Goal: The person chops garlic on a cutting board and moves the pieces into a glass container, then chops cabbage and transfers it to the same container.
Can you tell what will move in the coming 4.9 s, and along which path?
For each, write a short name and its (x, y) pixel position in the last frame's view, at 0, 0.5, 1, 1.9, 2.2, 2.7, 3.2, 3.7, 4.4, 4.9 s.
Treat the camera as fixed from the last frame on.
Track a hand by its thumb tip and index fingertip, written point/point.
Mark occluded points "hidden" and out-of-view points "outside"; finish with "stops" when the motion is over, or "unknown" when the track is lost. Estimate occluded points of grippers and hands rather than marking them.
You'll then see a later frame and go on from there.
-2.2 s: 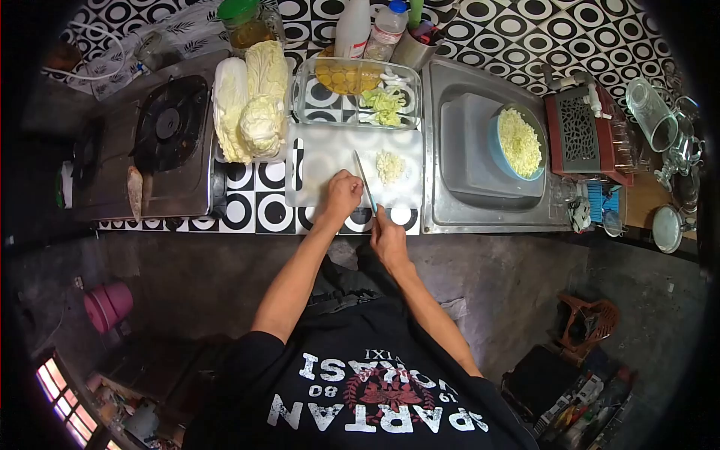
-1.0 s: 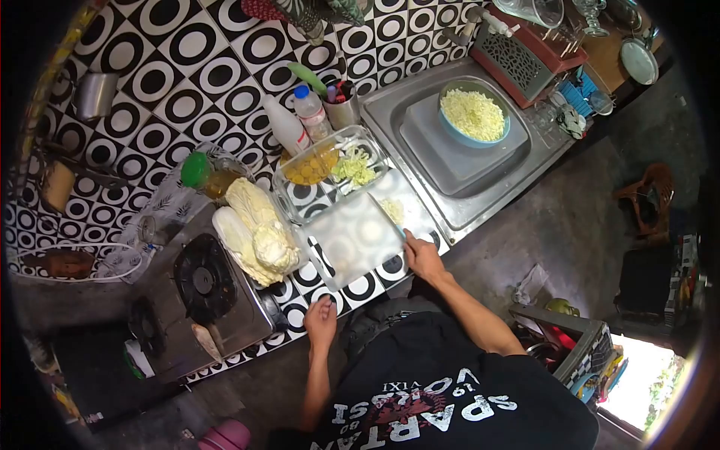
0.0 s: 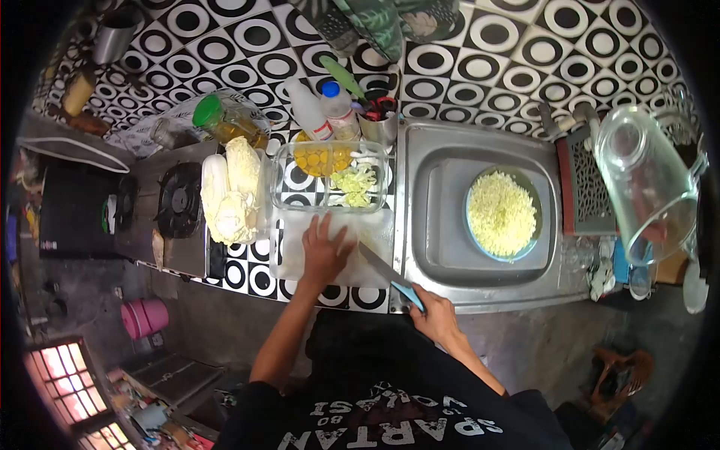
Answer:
blue-handled kitchen knife: (391, 277) (407, 283) (411, 262) (357, 268) (347, 276) (333, 273) (336, 263) (336, 270) stops
pale green cabbage strip: hidden hidden (342, 183) (334, 239) (322, 248) (320, 249) (321, 250) (318, 252) (311, 255) (310, 256)
left hand: (355, 245)/(346, 229) (348, 186)/(347, 181) (333, 177)/(334, 172) (329, 244)/(327, 235) (317, 255)/(318, 252) (319, 257)/(320, 250) (319, 254)/(321, 250) (319, 254)/(319, 250) stops
right hand: (415, 306)/(415, 284) (415, 295)/(414, 281) (426, 289)/(427, 276) (365, 299)/(371, 285) (353, 310)/(360, 296) (348, 313)/(347, 290) (356, 310)/(350, 280) stops

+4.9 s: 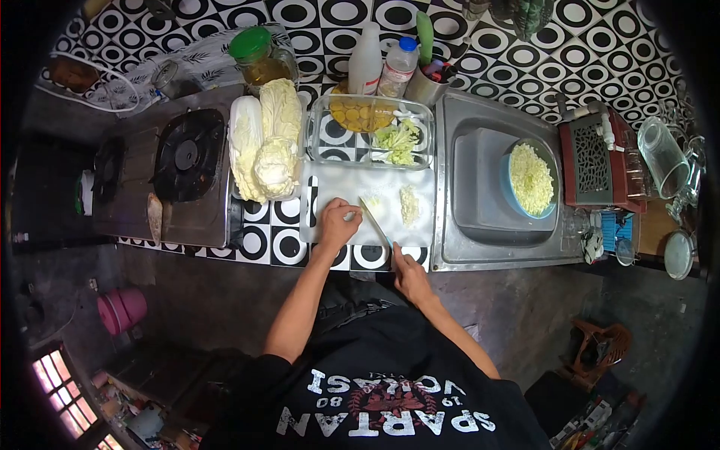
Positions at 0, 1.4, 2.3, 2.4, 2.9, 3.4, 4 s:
blue-handled kitchen knife: (378, 228) (364, 215) (370, 220) (374, 225) (361, 220) (374, 226) (406, 213)
right hand: (397, 273)/(394, 242) (387, 264)/(383, 230) (391, 268)/(387, 235) (394, 272)/(391, 240) (383, 269)/(380, 235) (391, 269)/(391, 241) (410, 255)/(417, 231)

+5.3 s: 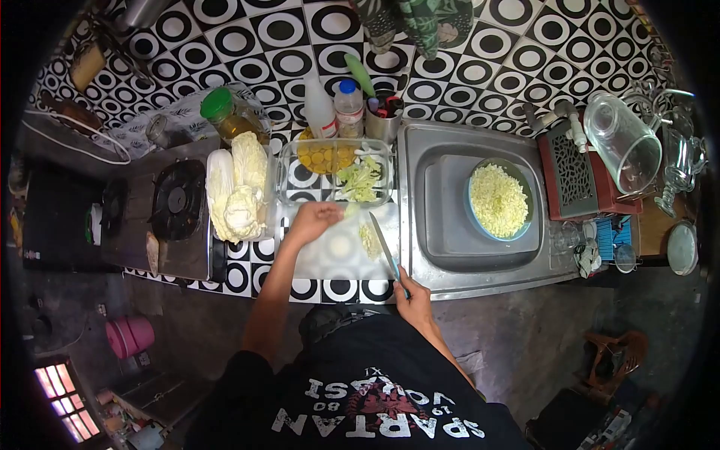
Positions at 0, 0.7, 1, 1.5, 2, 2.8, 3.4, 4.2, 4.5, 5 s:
blue-handled kitchen knife: (386, 250) (348, 261) (342, 251) (342, 254) (338, 249) (337, 250) (338, 256) stops
pale green cabbage strip: (350, 210) (325, 246) (325, 245) (322, 245) stops
left hand: (339, 215)/(339, 210) (332, 246)/(332, 241) (330, 247)/(331, 243) (327, 247)/(326, 240) stops
right hand: (398, 285)/(401, 266) (366, 297)/(362, 275) (364, 291)/(359, 265) (362, 291)/(360, 267) (358, 291)/(353, 263) (356, 291)/(351, 263) (355, 297)/(352, 273) (358, 298)/(355, 268) (361, 301)/(357, 270) (355, 303)/(355, 270)

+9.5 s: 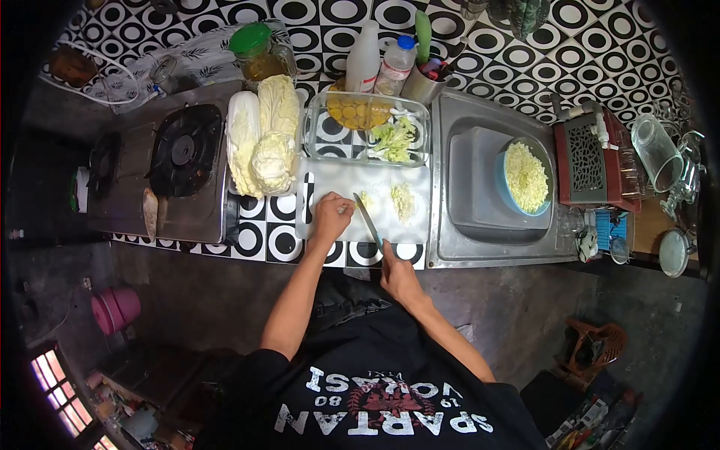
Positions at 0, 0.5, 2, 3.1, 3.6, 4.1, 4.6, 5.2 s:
blue-handled kitchen knife: (370, 224) (363, 219) (359, 213) (355, 215) (347, 222) (395, 209) (405, 216) (401, 215)
left hand: (352, 208)/(353, 204) (352, 208)/(352, 203) (351, 210)/(350, 206) (337, 232)/(337, 222) (316, 247)/(314, 236) (339, 220)/(339, 211) (383, 147)/(382, 138) (386, 133)/(382, 127)
right hand: (386, 272)/(388, 239) (380, 267)/(379, 235) (375, 260)/(376, 228) (364, 262)/(367, 230) (360, 267)/(361, 238) (394, 253)/(404, 231) (413, 255)/(416, 234) (411, 253)/(413, 233)

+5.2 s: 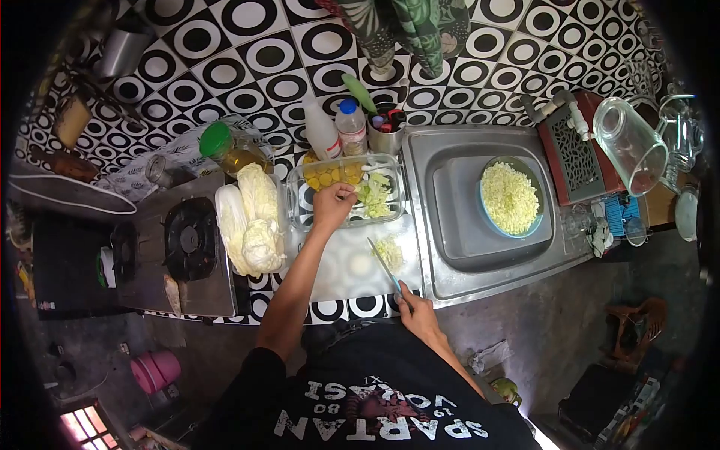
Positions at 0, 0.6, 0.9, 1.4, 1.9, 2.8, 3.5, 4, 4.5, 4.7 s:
blue-handled kitchen knife: (387, 269) (384, 277) (375, 292) (362, 289) (359, 272) (356, 268) (358, 285) (352, 266) (354, 269) hidden
pale green cabbage strip: (358, 195) (341, 250) (339, 278) (352, 275) (350, 275) (349, 275) (350, 275) (349, 273) (349, 275) (344, 277)
left hand: (355, 197)/(351, 191) (346, 258)/(346, 248) (325, 284)/(323, 274) (352, 279)/(354, 276) (351, 277)/(352, 274) stops
right hand: (402, 302)/(402, 283) (390, 311)/(396, 292) (381, 324)/(387, 306) (370, 327)/(374, 304) (369, 314)/(371, 285) (364, 312)/(370, 285) (366, 325)/(369, 295) (363, 311)/(363, 279) (364, 315)/(365, 282) unknown

